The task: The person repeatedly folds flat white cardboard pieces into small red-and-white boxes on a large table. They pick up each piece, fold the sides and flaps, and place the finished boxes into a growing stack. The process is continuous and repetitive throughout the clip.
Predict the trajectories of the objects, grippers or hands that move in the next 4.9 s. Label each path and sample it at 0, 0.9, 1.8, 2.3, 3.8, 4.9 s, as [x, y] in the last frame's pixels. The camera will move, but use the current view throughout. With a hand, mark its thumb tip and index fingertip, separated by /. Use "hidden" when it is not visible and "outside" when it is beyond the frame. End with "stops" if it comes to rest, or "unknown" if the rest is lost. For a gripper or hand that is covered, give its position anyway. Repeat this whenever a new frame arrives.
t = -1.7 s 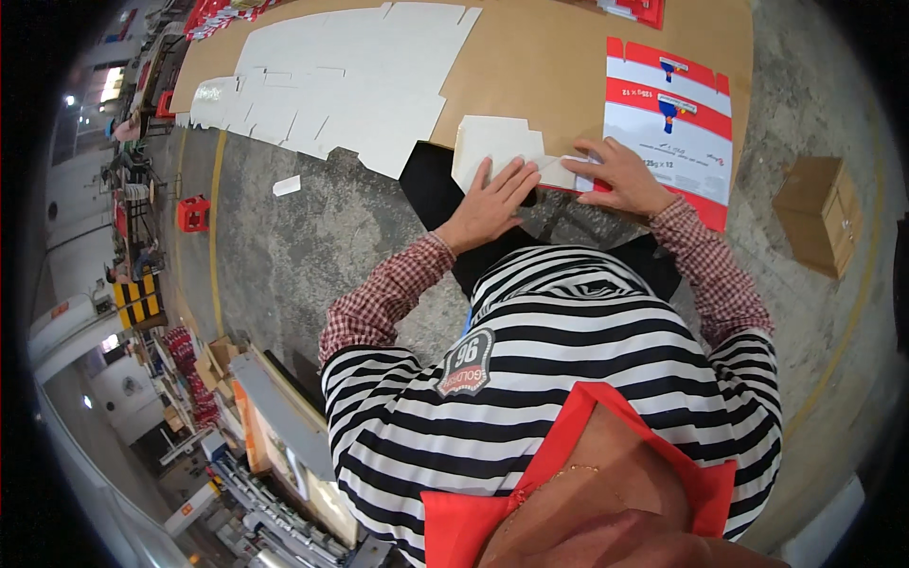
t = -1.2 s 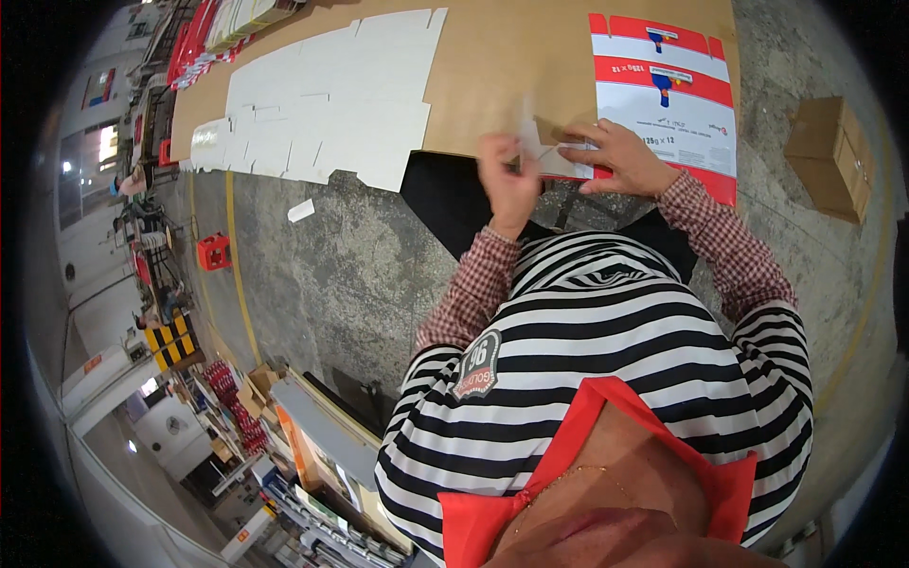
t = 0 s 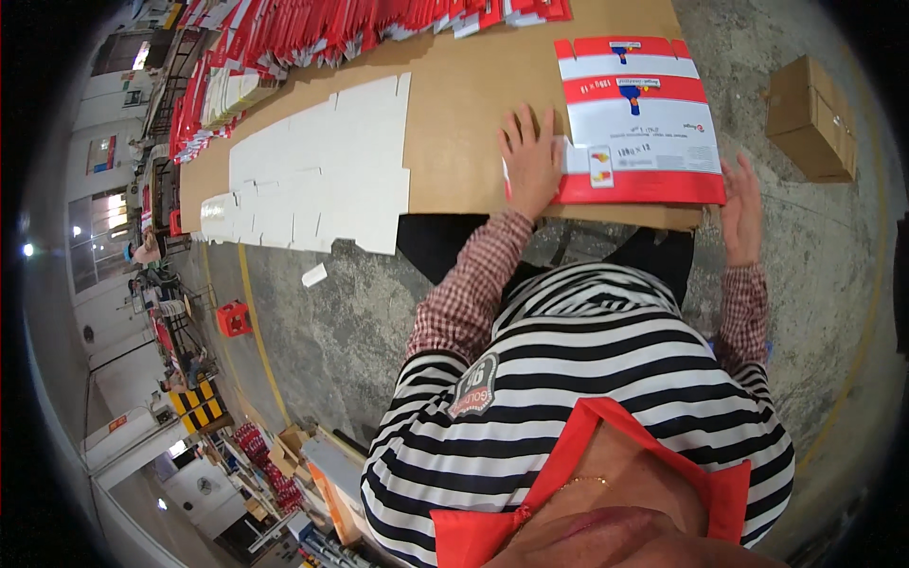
red-and-white cardboard box blank: [635, 131] [623, 140] outside stops
red-and-white cardboard box blank: [324, 170] [324, 170] [321, 183] [303, 180] [604, 155] [596, 132]
left hand: [563, 144]/[549, 110] [519, 149]/[488, 115] [404, 244]/[380, 230] [354, 233]/[351, 221] [602, 221]/[612, 182] [501, 183]/[490, 166]
right hand: [725, 167]/[725, 149] [714, 157]/[707, 118] [609, 30]/[601, 29] [583, 80]/[571, 64] [648, 208]/[651, 168] [618, 183]/[611, 151]

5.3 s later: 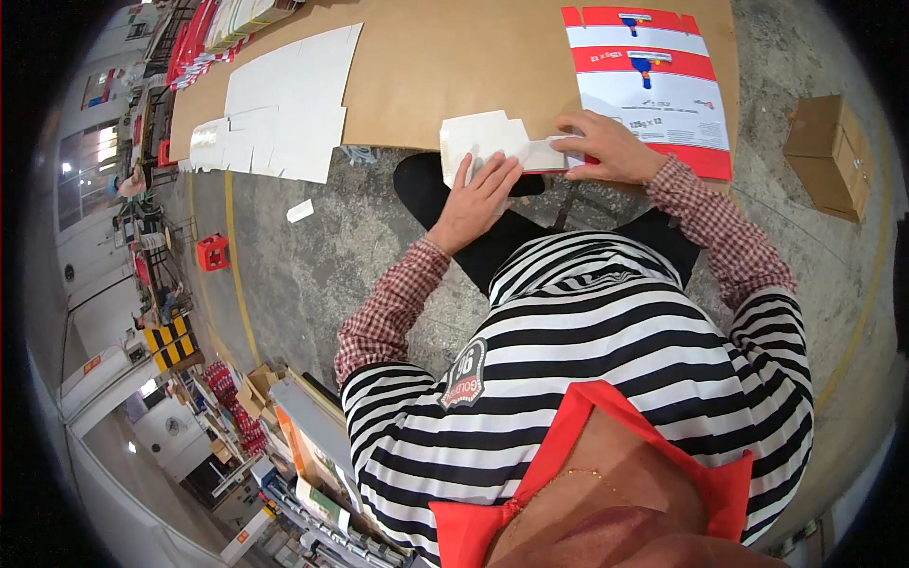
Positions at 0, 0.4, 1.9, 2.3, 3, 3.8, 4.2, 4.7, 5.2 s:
red-and-white cardboard box blank: [632, 106] [636, 115] [716, 92] [667, 115] outside outside stops
left hand: [505, 198]/[515, 163] [478, 150]/[466, 149] [641, 161]/[650, 116] [505, 101]/[479, 70] [519, 101]/[498, 78] [521, 106]/[498, 80] [518, 103]/[496, 81] [404, 144]/[388, 135] [246, 182]/[268, 190]
right hand: [571, 175]/[555, 141] [576, 185]/[561, 153] [699, 165]/[713, 146] [755, 154]/[752, 110] outside outside [487, 14]/outside [483, 52]/[474, 28] [492, 58]/[477, 32]

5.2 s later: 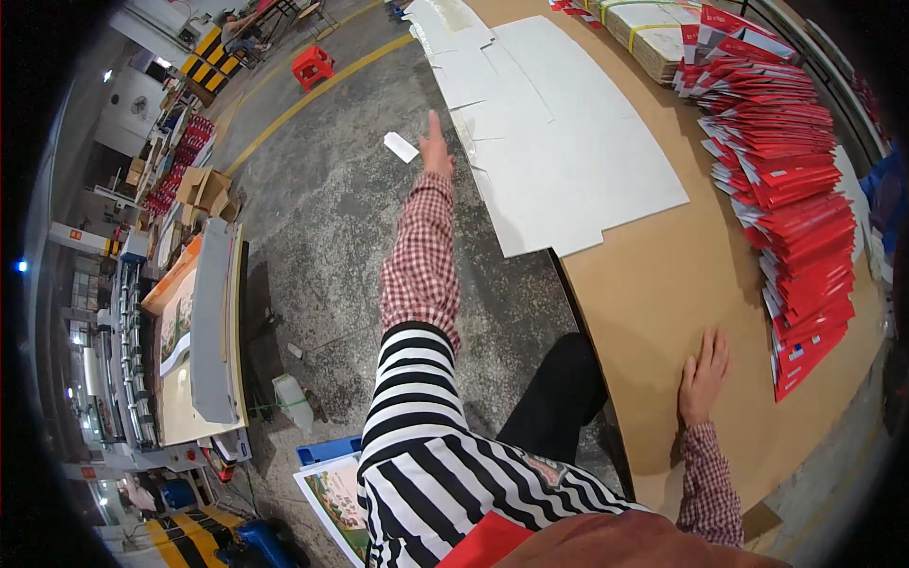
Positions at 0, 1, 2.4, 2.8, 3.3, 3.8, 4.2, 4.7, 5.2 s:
red-and-white cardboard box blank: [554, 142] [569, 169] [665, 406] [690, 473] [693, 484] [691, 503] [690, 503] [686, 540] [699, 515]
stack of flat white cardboard blanks: [548, 145] [561, 172] [587, 218] stops
left hand: [431, 111]/[426, 134] [473, 119]/[466, 119] [580, 332]/[597, 324] [606, 535]/[667, 534] [666, 491]/[678, 496] [641, 516]/[674, 515] [665, 484]/[682, 477] [605, 560]/[666, 548] [650, 475]/[657, 458]
right hand: [693, 357]/[711, 331] [691, 362]/[712, 336] [728, 376]/[762, 361] [668, 549]/[677, 537] [657, 558]/[677, 549] [661, 530]/[685, 517] [658, 529]/[677, 515] [673, 558]/[693, 562] [678, 537]/[716, 535]

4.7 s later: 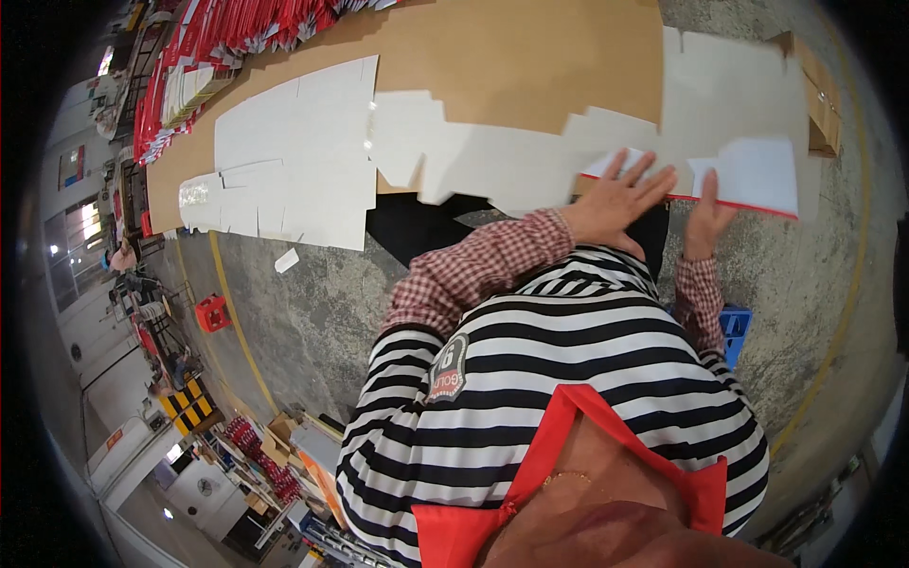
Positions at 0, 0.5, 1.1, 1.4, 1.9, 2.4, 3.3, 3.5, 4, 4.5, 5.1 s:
red-and-white cardboard box blank: [668, 145] [589, 128] [574, 119] [572, 126] [584, 123] [591, 111] [586, 21] [562, 97] outside outside hidden
red-and-white cardboard box blank: [291, 159] [291, 159] [291, 159] [291, 159] [291, 159] [291, 159] [291, 159] [291, 159] [291, 159] [278, 171] [569, 131]
left hand: [637, 255]/[661, 174] [518, 166]/[509, 150] [470, 218]/[479, 185] [446, 203]/[406, 195] [548, 199]/[519, 127] [552, 183]/[524, 115] [560, 129]/[538, 88] [471, 141]/[443, 114] [433, 159]/[414, 141] [350, 222]/[345, 211] [558, 204]/[572, 156]
right hand: [690, 170]/[719, 147] [623, 156]/[639, 101] [527, 194]/[511, 161] [538, 206]/[519, 173] [568, 196]/[537, 154] [570, 185]/[559, 127] [631, 141]/[645, 106] [687, 104]/[673, 64] outside [577, 12]/[570, 3] [691, 188]/[686, 162]

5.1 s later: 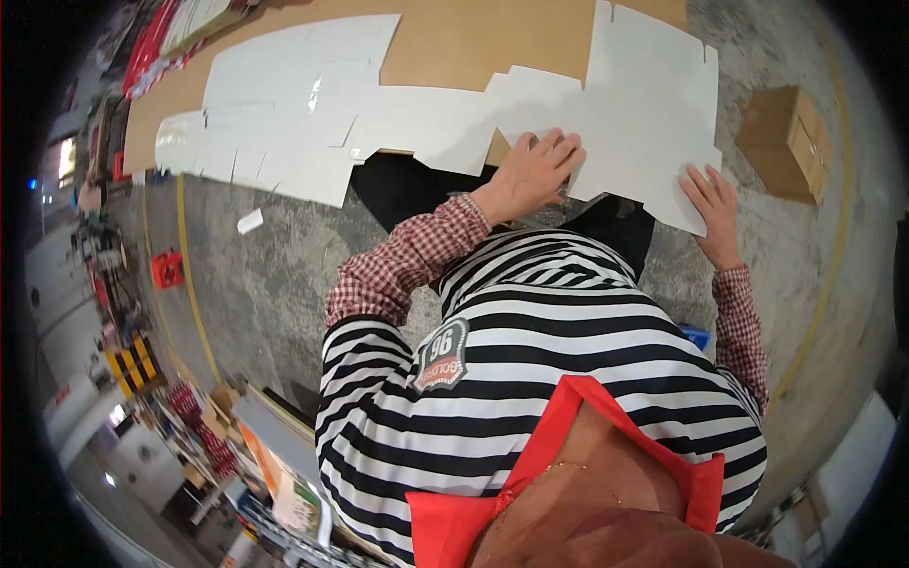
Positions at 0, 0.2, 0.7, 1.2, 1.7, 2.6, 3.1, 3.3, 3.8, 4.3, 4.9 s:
red-and-white cardboard box blank: [589, 128] [604, 120] [604, 125] [614, 112] [598, 104] [591, 103] [604, 109] [604, 109] [616, 107] [626, 91] [613, 45]
left hand: [560, 198]/[586, 152] [582, 161]/[587, 144] [545, 154]/[547, 118] [599, 206]/[612, 137] [530, 191]/[543, 150] [448, 193]/[461, 156] [480, 143]/[457, 125] [548, 181]/[537, 104] [552, 163]/[539, 101] [538, 102]/[538, 68] [482, 123]/[456, 88]
right hand: [691, 208]/[692, 182] [693, 193]/[707, 163] [625, 180]/[624, 138] [693, 183]/[717, 160] [620, 159]/[602, 107] [529, 178]/[508, 141] [543, 190]/[519, 149] [574, 184]/[553, 134] [577, 170]/[569, 128] [708, 164]/[707, 147] [695, 80]/[691, 44]

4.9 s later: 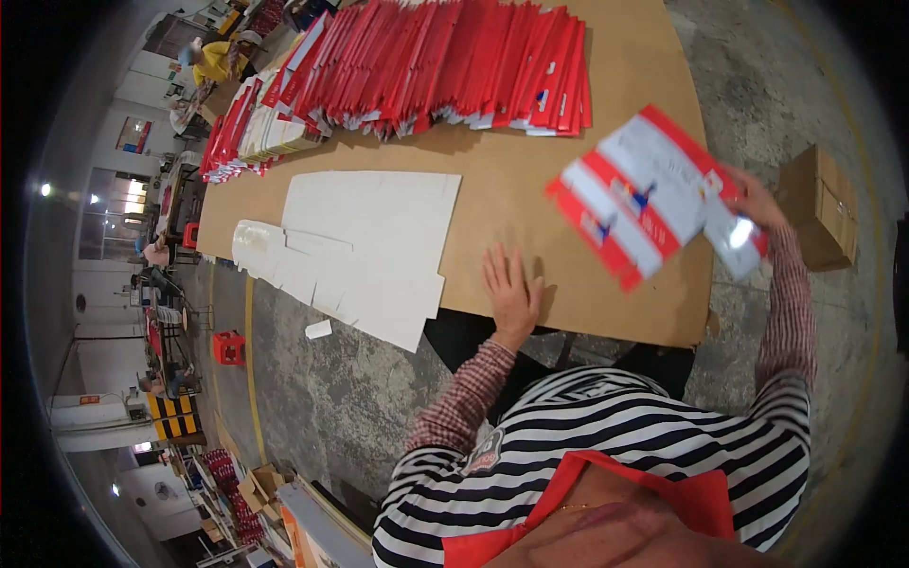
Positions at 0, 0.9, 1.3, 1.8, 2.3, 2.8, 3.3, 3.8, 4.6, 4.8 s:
red-and-white cardboard box blank: [646, 196] [593, 76] stops
red-and-white cardboard box blank: [362, 248] [358, 253] [355, 258] [356, 250] [350, 256] [455, 274] [617, 249] [638, 260] [648, 273] [652, 275]
left hand: [541, 276]/[519, 246] [445, 306]/[426, 294] [444, 286]/[438, 291] [450, 269]/[445, 272] [449, 285]/[445, 289] [565, 306]/[558, 303] [608, 336]/[630, 280] [635, 288]/[631, 279] [622, 313]/[624, 286] [641, 348]/[655, 301]
right hand: [723, 203]/[717, 163] [666, 136]/[661, 128] [666, 126]/[664, 117] unknown

